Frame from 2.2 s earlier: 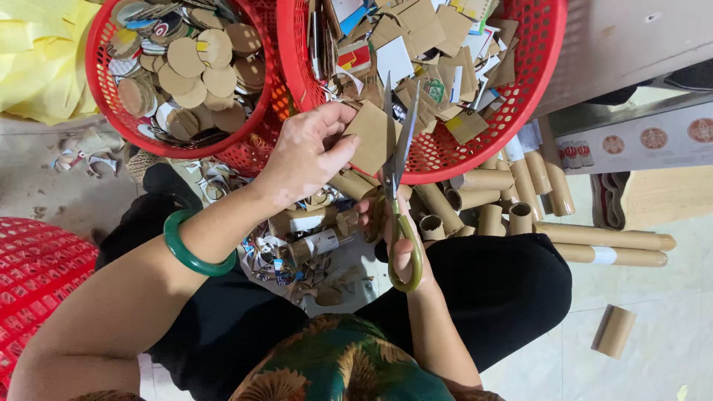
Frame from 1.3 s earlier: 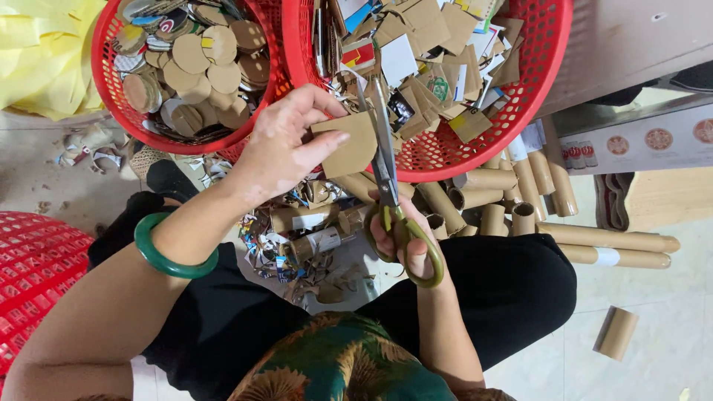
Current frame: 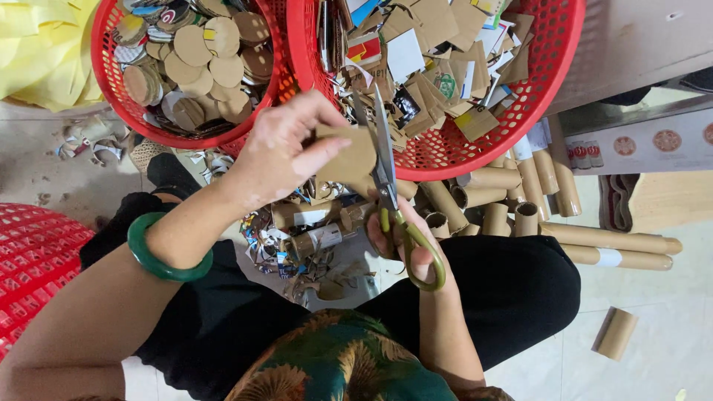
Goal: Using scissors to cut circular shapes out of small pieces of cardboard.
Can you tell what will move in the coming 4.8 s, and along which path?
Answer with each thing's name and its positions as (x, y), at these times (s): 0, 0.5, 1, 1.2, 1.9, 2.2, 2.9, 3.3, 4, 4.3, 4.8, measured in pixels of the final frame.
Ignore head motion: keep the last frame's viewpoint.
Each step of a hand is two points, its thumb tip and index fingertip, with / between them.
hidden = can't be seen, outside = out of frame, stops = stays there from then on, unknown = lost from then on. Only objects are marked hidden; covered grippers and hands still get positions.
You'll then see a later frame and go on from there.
scissors with olive-green handles: (388, 192) (381, 194) (372, 199) (372, 199) (375, 195) (378, 196) (372, 198) (375, 194) (371, 191) (390, 181) (424, 178)
brown cardboard piece: (345, 153) (338, 150) (325, 152) (327, 155) (338, 152) (335, 151) (333, 164) (334, 165) (327, 164) (294, 82) outside
left hand: (345, 141)/(338, 135) (342, 135)/(323, 113) (346, 139)/(322, 116) (351, 143)/(322, 110) (350, 161)/(355, 151) (348, 158)/(349, 149) (341, 173)/(343, 153) (340, 174)/(346, 161) (332, 168)/(339, 158) (284, 99)/(289, 87) (371, 107)/(377, 81)
right hand: (433, 260)/(370, 191) (417, 256)/(365, 201) (421, 262)/(353, 197) (419, 258)/(350, 200) (412, 259)/(358, 183) (420, 254)/(360, 194) (415, 263)/(353, 194) (422, 259)/(356, 192) (411, 247)/(353, 201) (429, 230)/(372, 183) (450, 225)/(403, 174)

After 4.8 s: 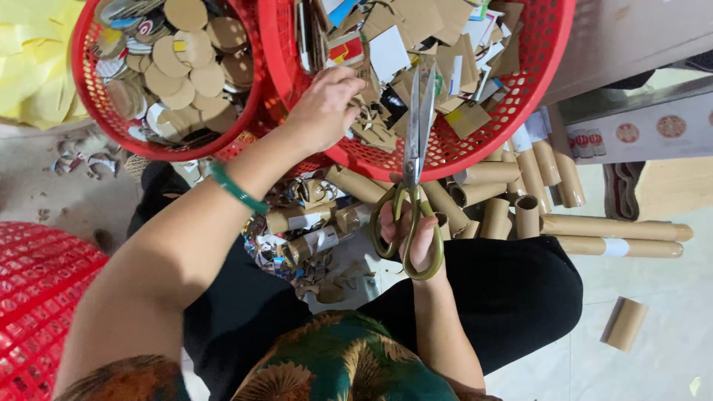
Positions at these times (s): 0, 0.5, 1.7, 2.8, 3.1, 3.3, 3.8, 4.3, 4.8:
scissors with olive-green handles: (411, 178) (430, 175) (387, 186) (371, 195) (374, 198) (368, 201) (367, 196) (367, 197) (357, 202)
brown cardboard piece: hidden hidden (354, 127) (321, 155) (321, 157) (324, 164) (320, 152) (323, 160) (318, 176)
left hand: (358, 110)/(363, 84) (346, 70)/(354, 64) (361, 132)/(348, 108) (333, 158)/(312, 124) (329, 161)/(328, 142) (333, 169)/(332, 155) (324, 153)/(331, 143) (333, 162)/(333, 156) (331, 173)/(329, 163)
right hand: (437, 224)/(393, 175) (453, 223)/(408, 175) (399, 246)/(376, 174) (386, 257)/(361, 197) (408, 266)/(358, 187) (392, 274)/(358, 191) (397, 261)/(356, 195) (398, 257)/(356, 202) (394, 260)/(344, 205)

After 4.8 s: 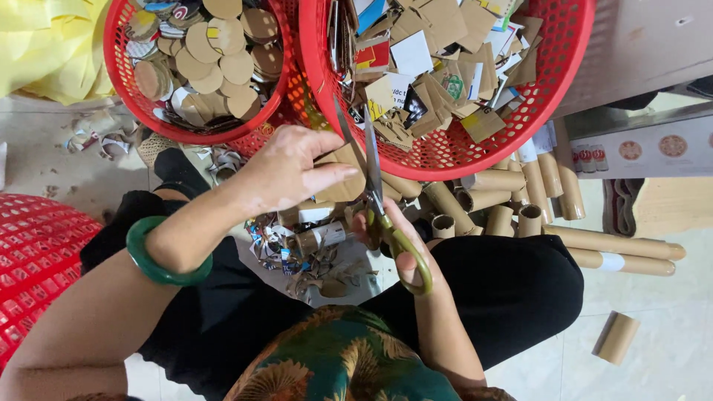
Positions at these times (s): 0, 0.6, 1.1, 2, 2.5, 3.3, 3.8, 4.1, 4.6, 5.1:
scissors with olive-green handles: (378, 202) (381, 194) (382, 197) (382, 197) (382, 198) (375, 199) (372, 201) (388, 193) (429, 180) (444, 184)
brown cardboard piece: (340, 173) (341, 145) (344, 153) (339, 156) (343, 167) (334, 168) (328, 162) (307, 119) outside outside
left hand: (354, 171)/(351, 160) (351, 149)/(353, 136) (355, 167)/(359, 153) (345, 169)/(353, 155) (346, 179)/(348, 168) (336, 175)/(346, 163) (323, 164)/(330, 156) (293, 121)/(298, 117) (373, 114)/(380, 97) (385, 103)/(381, 101)
right hand: (415, 263)/(361, 203) (408, 255)/(365, 197) (419, 257)/(364, 201) (416, 257)/(365, 203) (424, 259)/(356, 193) (423, 258)/(353, 205) (395, 251)/(358, 206) (409, 240)/(373, 202) (441, 209)/(412, 177) (447, 211)/(426, 178)

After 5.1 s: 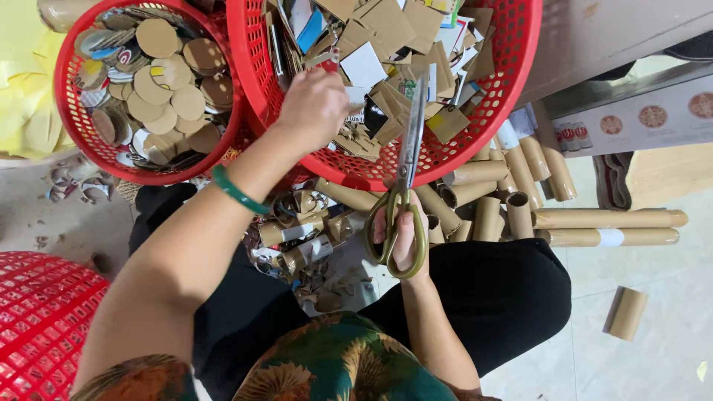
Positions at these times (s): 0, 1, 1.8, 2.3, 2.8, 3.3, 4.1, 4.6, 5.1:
scissors with olive-green handles: (403, 185) (365, 193) (360, 189) (360, 186) (355, 188) (349, 189) stops
brown cardboard piece: hidden (324, 144) (324, 148) (317, 147) (305, 150) (302, 162) (306, 150) (303, 162) (297, 162)
left hand: (342, 112)/(338, 111) (327, 152)/(327, 128) (319, 159)/(320, 119) (312, 155)/(314, 120) (298, 143)/(294, 124) (297, 153)/(298, 138) (309, 159)/(303, 137) (305, 165)/(316, 148) (300, 164)/(310, 148)
right hand: (406, 212)/(389, 181) (384, 251)/(351, 188) (381, 250)/(350, 178) (389, 245)/(353, 185) (390, 247)/(344, 194) (388, 249)/(343, 192) (381, 246)/(339, 191) (382, 253)/(340, 185) (378, 250)/(340, 193)

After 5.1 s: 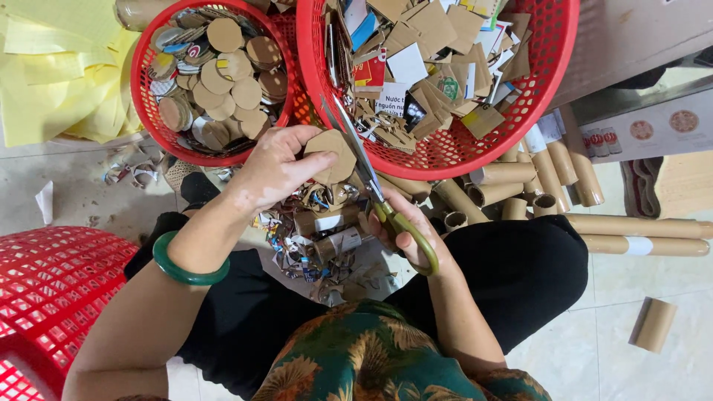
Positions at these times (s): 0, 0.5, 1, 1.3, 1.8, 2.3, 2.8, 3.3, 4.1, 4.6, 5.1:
scissors with olive-green handles: (374, 189) (374, 189) (375, 190) (379, 193) (425, 178) (423, 176) (403, 177) (390, 184) (381, 183) (385, 183) (381, 189)
brown cardboard piece: (330, 157) (328, 159) (323, 159) (250, 75) (216, 50) stops
red cardboard piece with white lettering: hidden hidden hidden hidden hidden (366, 88) (351, 75) (363, 126) (341, 131) (349, 149) (346, 141)
left hand: (332, 159)/(342, 144) (330, 158)/(336, 149) (325, 161)/(328, 152) (246, 86)/(257, 81) (381, 138)/(384, 104) (354, 80)/(353, 73) (340, 83)/(341, 81) (353, 118)/(350, 111) (349, 131)/(340, 121) (357, 147)/(347, 138) (347, 135)/(334, 137)
right hand: (405, 245)/(367, 190) (411, 245)/(362, 199) (414, 239)/(362, 204) (414, 238)/(365, 204) (448, 208)/(397, 221) (431, 209)/(404, 177) (410, 212)/(390, 179) (401, 238)/(378, 171) (397, 239)/(370, 183) (419, 242)/(371, 179) (424, 245)/(365, 179)

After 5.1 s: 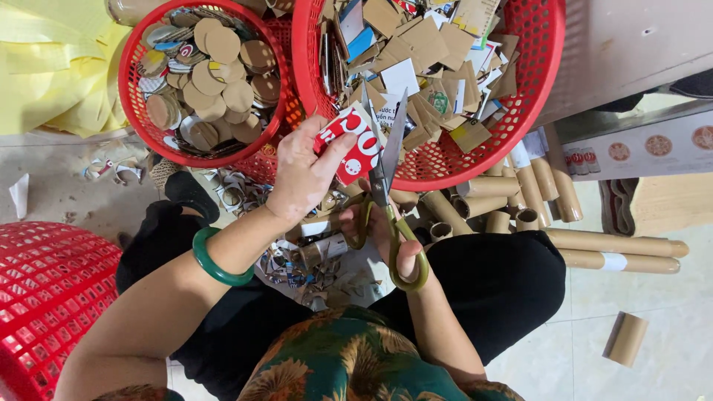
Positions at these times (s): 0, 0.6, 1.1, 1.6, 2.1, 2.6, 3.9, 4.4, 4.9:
red cardboard piece with white lettering: (350, 144) (334, 137) (344, 149) (348, 152) (342, 159) (333, 153) (352, 145) (354, 146) (346, 155)
left hand: (351, 138)/(337, 139) (337, 129)/(328, 119) (351, 141)/(340, 131) (355, 143)/(348, 133) (349, 144)/(327, 126) (345, 141)/(329, 124) (354, 155)/(358, 145) (357, 157)/(359, 147) (342, 156)/(352, 142)
right hand: (426, 250)/(365, 182) (414, 250)/(367, 195) (408, 248)/(365, 192) (419, 247)/(362, 182) (409, 250)/(360, 182) (407, 247)/(359, 196) (422, 243)/(365, 187) (425, 244)/(366, 186) (426, 247)/(368, 188)

